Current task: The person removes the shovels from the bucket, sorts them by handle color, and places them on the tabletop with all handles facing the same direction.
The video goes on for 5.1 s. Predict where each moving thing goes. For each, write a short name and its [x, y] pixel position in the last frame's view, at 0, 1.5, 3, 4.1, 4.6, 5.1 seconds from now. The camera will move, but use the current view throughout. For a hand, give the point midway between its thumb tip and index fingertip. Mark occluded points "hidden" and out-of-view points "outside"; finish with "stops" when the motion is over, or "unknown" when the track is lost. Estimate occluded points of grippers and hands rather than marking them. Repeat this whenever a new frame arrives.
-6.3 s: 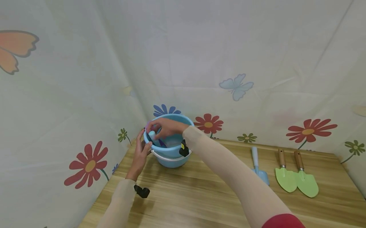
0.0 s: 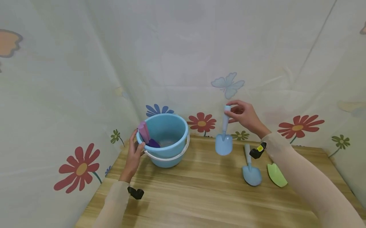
light blue toy shovel: [225, 134] [233, 157] [234, 161] stops
right hand: [221, 110] [227, 134] [228, 139] stops

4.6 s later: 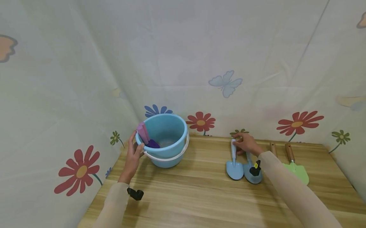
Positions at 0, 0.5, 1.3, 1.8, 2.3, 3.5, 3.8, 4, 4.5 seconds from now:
right hand: [228, 140] [229, 138] [230, 135] [229, 135] [228, 134] [215, 125] [210, 122] [205, 120] [192, 117]

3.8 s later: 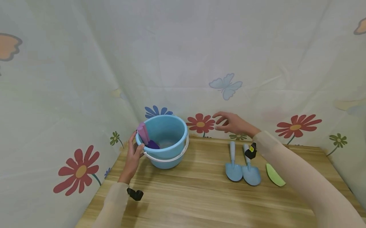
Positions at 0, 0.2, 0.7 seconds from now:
right hand: [210, 123] [205, 121] [192, 119]

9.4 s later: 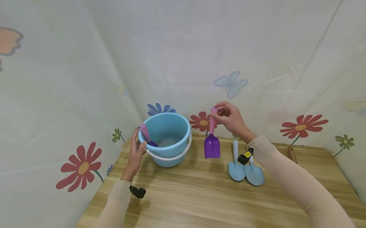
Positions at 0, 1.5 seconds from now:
purple toy shovel with pink handle: [212, 136] [216, 155]
right hand: [208, 112] [212, 133]

